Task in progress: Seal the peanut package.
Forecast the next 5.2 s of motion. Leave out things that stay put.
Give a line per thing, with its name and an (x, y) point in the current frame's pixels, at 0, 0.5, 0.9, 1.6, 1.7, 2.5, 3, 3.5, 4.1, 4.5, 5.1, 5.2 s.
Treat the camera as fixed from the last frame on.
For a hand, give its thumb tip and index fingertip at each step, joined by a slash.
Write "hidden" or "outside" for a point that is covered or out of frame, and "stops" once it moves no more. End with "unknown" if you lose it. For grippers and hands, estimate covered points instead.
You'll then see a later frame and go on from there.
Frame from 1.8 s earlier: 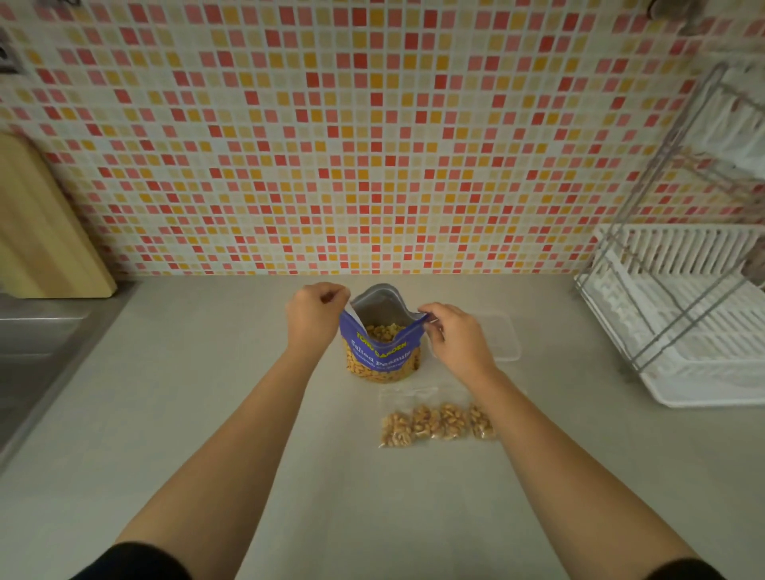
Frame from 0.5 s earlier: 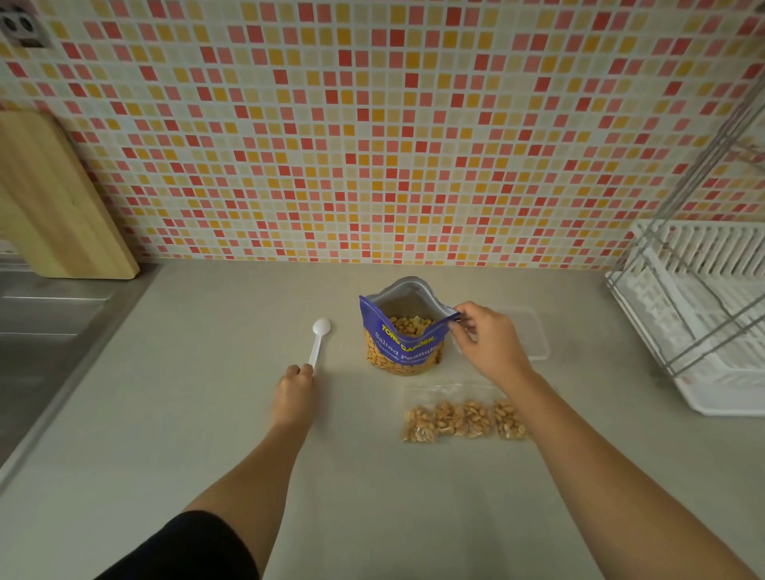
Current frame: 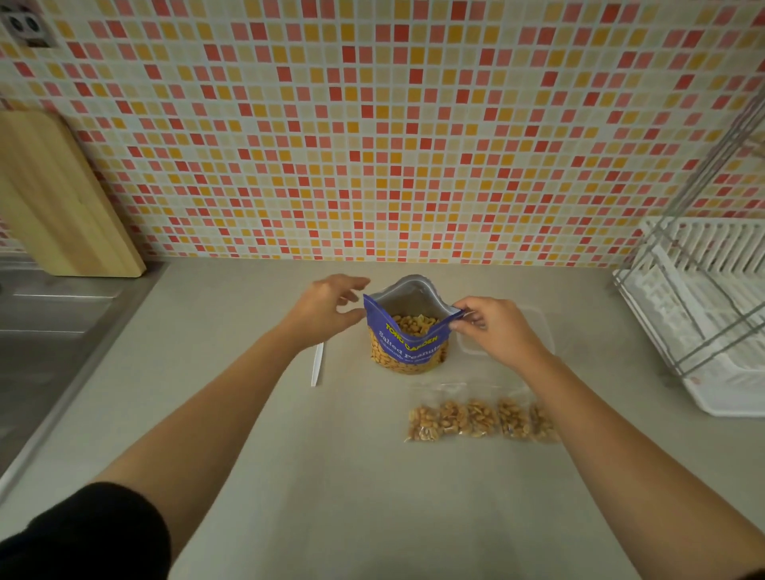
blue salted peanut package: (409, 331) (396, 321) (394, 323) (402, 340) (404, 341) (403, 339) (400, 328) (398, 326) (400, 324) (396, 324) (398, 275) (396, 264)
left hand: (363, 309)/(366, 284) (349, 283)/(353, 275) (364, 289)/(370, 277) (435, 296)/(430, 295) (433, 297)/(429, 296) (432, 294)/(429, 290) (371, 297)/(361, 302) (356, 289)/(351, 291) (357, 288)/(360, 295) (363, 316)/(363, 307) (373, 267)/(361, 273) (372, 257)/(360, 264)
right hand: (451, 324)/(448, 314) (448, 296)/(452, 295) (447, 301)/(447, 300) (448, 303)/(447, 304) (447, 304)/(447, 304) (449, 306)/(449, 304) (452, 306)/(454, 304) (449, 305)/(453, 305) (444, 300)/(441, 304) (425, 321)/(435, 315) (416, 276)/(418, 273) (413, 267)/(416, 264)

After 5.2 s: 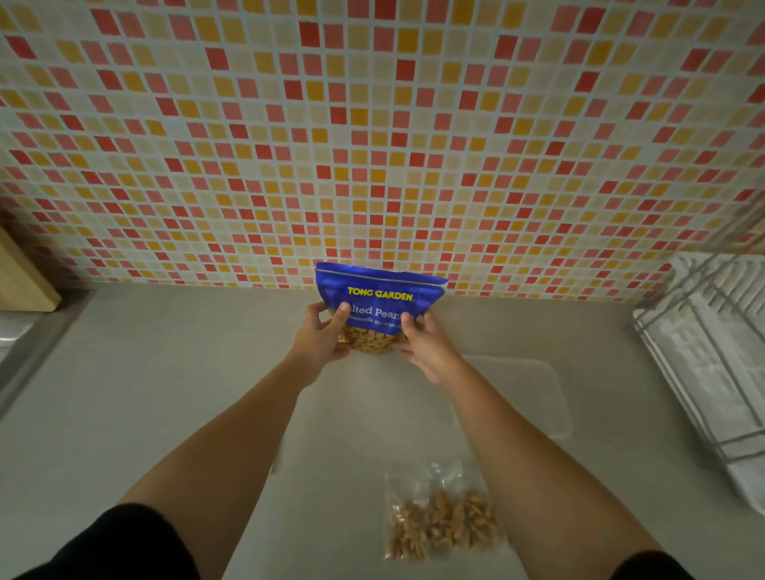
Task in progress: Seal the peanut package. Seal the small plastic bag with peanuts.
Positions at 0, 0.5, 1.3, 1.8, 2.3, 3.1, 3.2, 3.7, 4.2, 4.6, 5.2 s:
small clear bag of peanuts: (406, 519) (406, 519) (405, 519) (387, 545) (371, 548) (317, 540) (310, 528) (315, 522) (307, 540) stops
small clear bag of peanuts: (443, 508) (443, 508) (443, 508) (443, 508) (443, 508) (443, 508) (443, 508) (443, 508) (445, 506) (432, 515) (416, 498)
left hand: (347, 302)/(333, 304) (355, 337)/(337, 333) (390, 475)/(390, 476) (385, 508)/(390, 506) (365, 514)/(364, 518) (303, 550)/(289, 533) (296, 537)/(281, 513) (316, 520)/(298, 493) (421, 479)/(417, 458) (425, 488)/(428, 482) (401, 465)/(399, 462)
right hand: (399, 313)/(402, 306) (394, 353)/(402, 348) (421, 472)/(420, 468) (405, 495)/(403, 507) (392, 516)/(385, 519) (340, 490)/(339, 499) (332, 482)/(333, 486) (372, 482)/(374, 471) (456, 483)/(456, 462) (454, 490)/(452, 484) (433, 465)/(428, 474)

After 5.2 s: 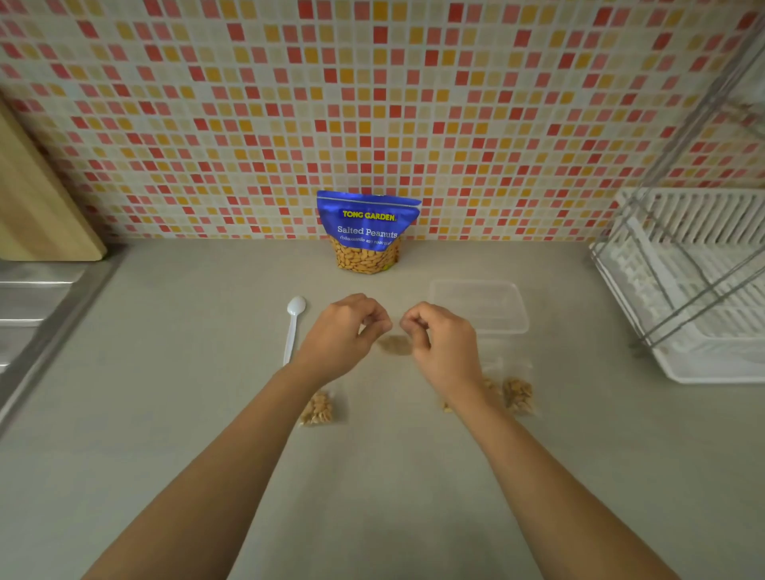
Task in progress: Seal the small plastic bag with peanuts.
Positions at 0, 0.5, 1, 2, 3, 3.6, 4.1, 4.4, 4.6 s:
small clear bag of peanuts: (396, 340) (369, 352) (339, 394) stops
small clear bag of peanuts: (450, 387) (450, 387) (450, 387) (456, 385) (410, 343) (384, 336) (372, 396) (386, 396) (371, 398)
left hand: (384, 319)/(384, 321) (361, 357)/(359, 352) (331, 390)/(322, 380) (435, 365)/(429, 356) (402, 321)/(401, 323) (381, 345)/(372, 338) (362, 393)/(351, 391) (381, 368)/(369, 363) (434, 370)/(432, 362)
right hand: (408, 323)/(405, 327) (381, 334)/(380, 336) (352, 371)/(350, 370) (467, 363)/(461, 360) (415, 322)/(413, 325) (396, 319)/(397, 317) (383, 371)/(385, 372) (404, 368)/(406, 353) (479, 374)/(472, 366)

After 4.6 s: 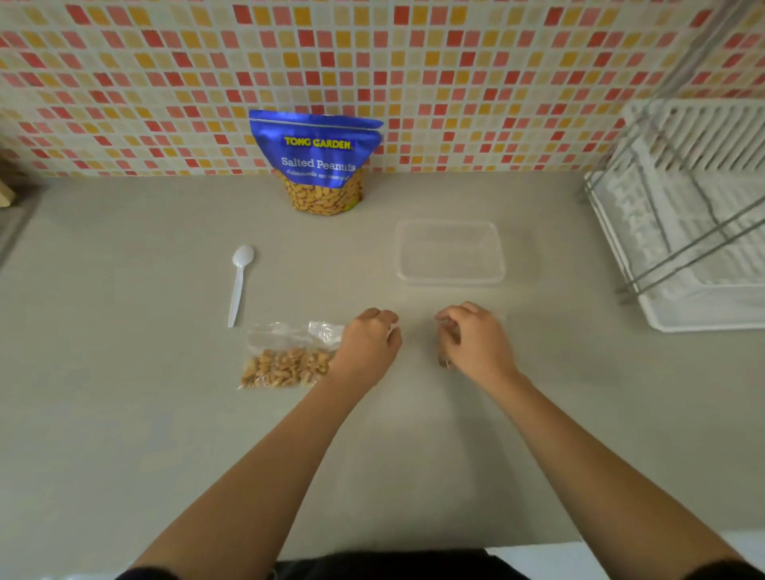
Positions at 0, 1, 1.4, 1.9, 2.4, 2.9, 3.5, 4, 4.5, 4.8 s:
small clear bag of peanuts: (447, 353) (424, 326) (365, 301) (348, 314) (353, 327) (354, 357) stops
small clear bag of peanuts: (488, 340) (488, 340) (488, 340) (488, 340) (488, 340) (488, 340) (488, 340) (485, 348) (434, 334) (399, 326)
left hand: (392, 327)/(392, 317) (409, 315)/(414, 305) (362, 279)/(365, 277) (337, 284)/(336, 286) (341, 325)/(339, 314) (341, 361)/(337, 362) (463, 325)/(461, 304) (470, 320)/(467, 318) (428, 306)/(428, 305) (397, 294)/(396, 297)
right hand: (443, 330)/(436, 321) (439, 318)/(435, 316) (377, 277)/(375, 278) (367, 280)/(367, 287) (375, 290)/(374, 295) (371, 331)/(370, 327) (506, 327)/(509, 316) (498, 333)/(498, 320) (443, 306)/(439, 306) (409, 297)/(406, 297)

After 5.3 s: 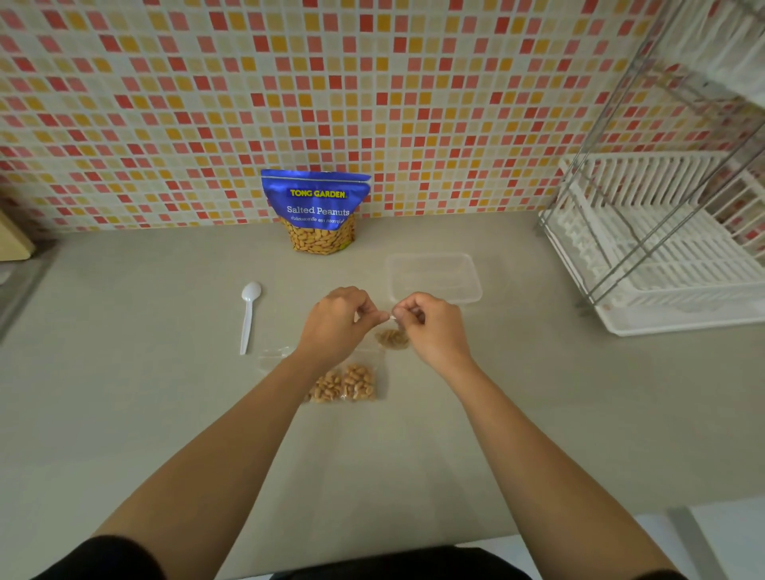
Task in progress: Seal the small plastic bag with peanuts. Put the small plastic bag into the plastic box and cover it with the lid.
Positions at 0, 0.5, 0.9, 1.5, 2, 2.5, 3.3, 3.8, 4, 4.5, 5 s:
small clear bag of peanuts: (392, 332) (389, 332) (389, 367) (387, 372) (387, 372) (387, 372) (387, 372) (387, 372) (387, 372) (386, 373) (378, 339)
clear plastic box: (434, 279) (434, 279) (434, 279) (434, 279) (410, 275) (324, 296) stops
clear plastic lid: (434, 275) (434, 275) (434, 275) (434, 275) (410, 271) (322, 291) (357, 263) (416, 290) stops
left hand: (385, 312)/(367, 317) (380, 351)/(366, 340) (377, 368)/(378, 365) (388, 293)/(377, 290) (353, 283)/(351, 274) (266, 305)/(268, 296) (293, 262)/(293, 258) (287, 306)/(276, 280) (286, 305)/(276, 281) (279, 309)/(274, 285) (276, 313)/(276, 291)
right hand: (397, 308)/(395, 312) (401, 301)/(402, 304) (399, 343)/(397, 342) (462, 286)/(464, 271) (445, 291)/(445, 285) (360, 310)/(373, 300) (393, 270)/(411, 241) (424, 309)/(456, 297) (427, 307)/(457, 295) (385, 361)/(402, 359) (383, 329)/(388, 321)

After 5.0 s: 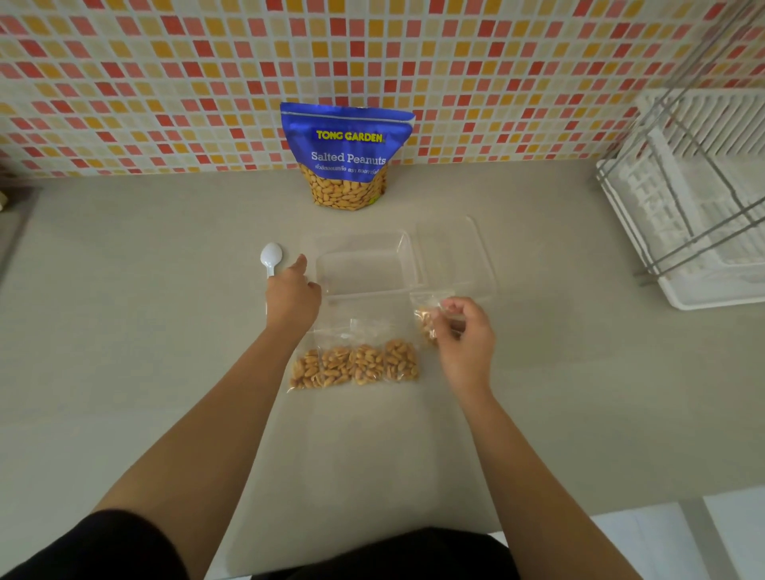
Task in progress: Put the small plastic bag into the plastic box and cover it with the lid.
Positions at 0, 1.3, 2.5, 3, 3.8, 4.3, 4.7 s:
small clear bag of peanuts: (305, 364) (305, 364) (320, 264) (345, 276) (331, 281) (331, 281) hidden
small clear bag of peanuts: (336, 358) (336, 358) (336, 358) (336, 358) (342, 359) (340, 308) (353, 278)
small clear bag of peanuts: (367, 356) (367, 356) (367, 356) (367, 356) (369, 360) (390, 307) (379, 274)
small clear bag of peanuts: (402, 354) (402, 354) (387, 260) (366, 276) (363, 278) (363, 278) hidden
small clear bag of peanuts: (429, 318) (383, 260) hidden hidden (393, 282) (393, 282) hidden
left hand: (305, 284)/(303, 256) (307, 284)/(302, 263) (300, 261)/(308, 242) (325, 277)/(328, 269) (348, 366)/(334, 340) (317, 310)/(324, 281) (328, 272)/(345, 262)
right hand: (433, 306)/(439, 296) (381, 273)/(383, 261) (384, 272)/(393, 247) (370, 287)/(374, 276) (380, 370)/(380, 343) (401, 316)/(396, 284) (387, 281)/(387, 257)

